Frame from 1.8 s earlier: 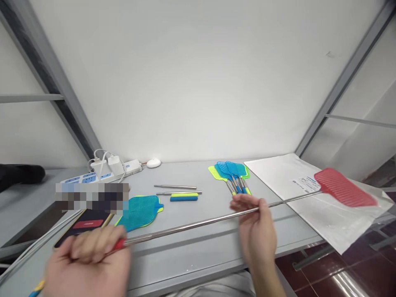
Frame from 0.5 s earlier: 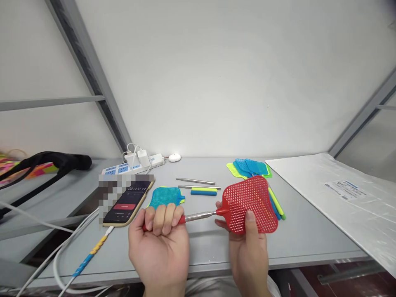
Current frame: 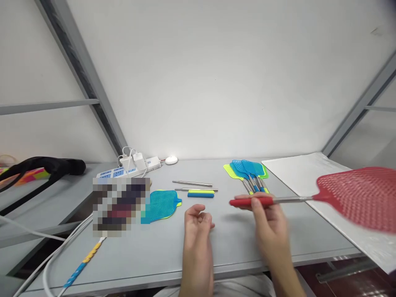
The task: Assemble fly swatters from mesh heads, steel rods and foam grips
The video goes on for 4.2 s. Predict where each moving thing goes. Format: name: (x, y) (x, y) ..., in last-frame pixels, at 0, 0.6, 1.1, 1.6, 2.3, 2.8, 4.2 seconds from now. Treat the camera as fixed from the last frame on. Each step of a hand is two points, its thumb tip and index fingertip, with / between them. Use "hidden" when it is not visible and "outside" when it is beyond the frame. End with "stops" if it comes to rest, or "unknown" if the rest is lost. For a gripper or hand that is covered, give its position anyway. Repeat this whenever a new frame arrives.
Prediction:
red fly swatter: (312, 198) (259, 181) (250, 169) (252, 182) stops
blue foam grip: (200, 196) (200, 196) (204, 202) (202, 221) (187, 222) (183, 231) (202, 227)
telescopic steel rod: (192, 183) (192, 183) (192, 183) (191, 188) (198, 155) (190, 183) (206, 200)
left hand: (203, 212)/(203, 208) (199, 212)/(199, 205) (203, 210)/(204, 200) (201, 225)/(201, 224) (195, 218)/(202, 222) (194, 220)/(202, 216) (192, 213)/(193, 210)
right hand: (257, 200)/(252, 199) (265, 186)/(265, 189) (250, 177)/(252, 180) (194, 183)/(194, 179) (202, 163)/(203, 160) (191, 200)/(187, 197) (198, 185)/(208, 206)

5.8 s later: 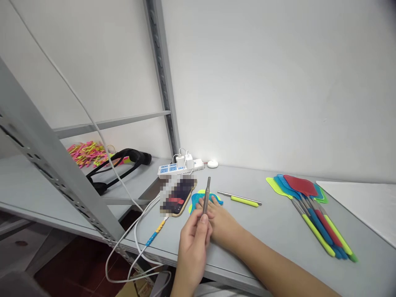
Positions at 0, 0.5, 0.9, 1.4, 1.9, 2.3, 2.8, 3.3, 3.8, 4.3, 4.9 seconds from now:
blue foam grip: hidden (224, 230) (234, 238) (235, 239) (236, 241) (237, 244) (237, 247) (240, 242) (239, 228) (230, 236) (196, 219)
telescopic steel rod: (206, 200) (239, 210) (253, 221) (256, 224) (259, 229) (262, 233) (261, 238) (269, 236) (280, 231) (275, 242) (254, 230)
blue mesh swatter head: (201, 200) (284, 198) (334, 228) (314, 212) (309, 212) (317, 215) (310, 218) (321, 219) (336, 237) (339, 255) (353, 250)
left hand: (206, 213)/(210, 220) (237, 224)/(238, 228) (247, 232)/(247, 240) (248, 236)/(249, 237) (250, 241)/(251, 235) (253, 244)/(255, 239) (252, 246)/(252, 242) (261, 239)/(265, 257) (233, 212)/(237, 212) (270, 230)/(269, 242) (222, 210)/(221, 222)
right hand: (197, 219)/(192, 209) (314, 190)/(302, 194) (366, 228)/(352, 225) (341, 222)/(322, 225) (332, 217)/(317, 223) (306, 219)/(305, 235) (292, 225)/(301, 245) (301, 228)/(308, 249) (315, 233)/(305, 243) (282, 236)/(275, 240) (308, 236)/(298, 234)

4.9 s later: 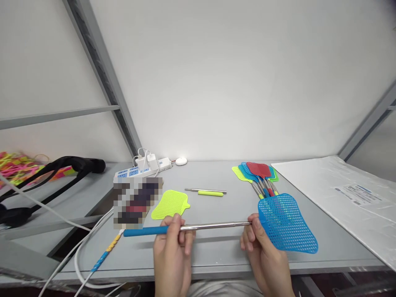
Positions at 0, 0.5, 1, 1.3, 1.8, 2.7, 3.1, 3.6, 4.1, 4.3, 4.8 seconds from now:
blue foam grip: (147, 231) (112, 279) (89, 255) (84, 273) (91, 258) (134, 242) (104, 241) (141, 252) (143, 236) (146, 235) (141, 220)
telescopic steel rod: (210, 226) (189, 252) (196, 232) (197, 245) (216, 232) (250, 233) (249, 222) (271, 228) (273, 220) (275, 218) (270, 218)
blue mesh swatter head: (285, 223) (273, 227) (304, 212) (315, 221) (348, 210) (367, 220) (369, 197) (383, 192) hidden hidden hidden
left hand: (178, 214)/(179, 226) (233, 233)/(231, 256) (191, 220)/(189, 248) (211, 224)/(211, 255) (197, 223)/(194, 252) (206, 219)/(204, 247) (180, 215)/(174, 244) (206, 221)/(212, 253) (181, 215)/(177, 244) (181, 214)/(182, 243) (165, 215)/(172, 213)
right hand: (255, 219)/(250, 218) (237, 232)/(233, 233) (275, 209)/(271, 213) (250, 225)/(238, 231) (293, 211)/(287, 215) (248, 225)/(245, 234) (285, 214)/(279, 217) (248, 225)/(245, 230) (274, 214)/(272, 218) (271, 214)/(268, 218) (269, 217)/(264, 215)

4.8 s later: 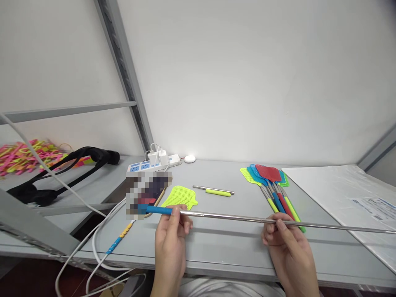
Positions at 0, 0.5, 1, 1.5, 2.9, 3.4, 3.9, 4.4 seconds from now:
blue foam grip: (155, 210) (164, 212) (186, 221) (152, 216) (175, 213) (184, 216) (218, 233) (309, 195)
telescopic steel rod: (282, 222) (288, 222) (295, 233) (268, 222) (243, 221) (243, 218) (264, 232) (299, 181)
blue mesh swatter head: hidden hidden hidden hidden (348, 239) (320, 225) (335, 233) (287, 157)
left hand: (177, 208)/(183, 207) (171, 211)/(181, 208) (191, 218)/(197, 216) (155, 211)/(163, 208) (179, 209)/(182, 205) (196, 213)/(192, 209) (235, 232)/(233, 229) (204, 212)/(202, 206)
right hand: (280, 221)/(274, 218) (285, 220)/(278, 220) (263, 229)/(259, 224) (293, 219)/(284, 219) (301, 234)/(290, 213) (303, 222)/(302, 234) (245, 232)/(237, 225) (298, 186)/(300, 179)

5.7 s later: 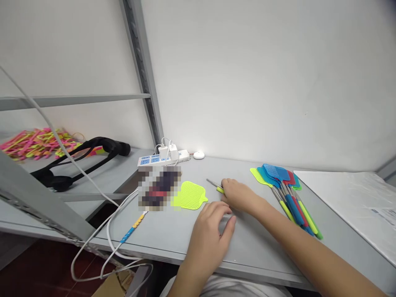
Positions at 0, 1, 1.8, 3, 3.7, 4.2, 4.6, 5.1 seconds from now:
neon yellow foam grip: (222, 191) (231, 214) (227, 225) (234, 217) (203, 212) (212, 220) (219, 226) (246, 244)
telescopic steel rod: (216, 185) (285, 189) (243, 193) (244, 193) (200, 189) (219, 199) (235, 207) (269, 228)
neon yellow mesh swatter head: (189, 196) (189, 196) (189, 196) (189, 196) (189, 196) (209, 208) (248, 205) (311, 204)
left hand: (232, 219)/(236, 216) (235, 213)/(237, 211) (237, 215)/(241, 217) (236, 216)/(244, 208) (208, 209)/(207, 200) unknown
right hand: (220, 197)/(222, 189) (260, 191)/(269, 195) (230, 200)/(223, 181) (233, 183)/(231, 201) (218, 181)/(209, 173) (205, 219)/(211, 209) (248, 200)/(252, 195) (324, 204)/(308, 204)

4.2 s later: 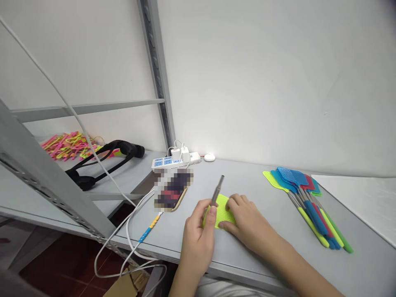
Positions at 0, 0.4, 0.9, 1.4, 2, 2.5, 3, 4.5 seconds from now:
neon yellow foam grip: (228, 223) (235, 231) (262, 252) (260, 251) (264, 261) (266, 259) (266, 261) hidden
telescopic steel rod: (235, 202) (251, 211) (285, 236) (284, 236) (289, 243) (289, 246) (291, 245) (270, 226)
neon yellow mesh swatter head: (223, 211) (264, 210) (336, 211) (337, 212) (342, 212) (335, 214) (347, 213) (317, 203)
right hand: (220, 222)/(225, 212) (265, 204)/(269, 199) (358, 212)/(337, 211) (360, 212)/(338, 208) (359, 213)/(336, 209) (339, 214)/(331, 210) (355, 216)/(344, 211) (294, 210)/(300, 226)

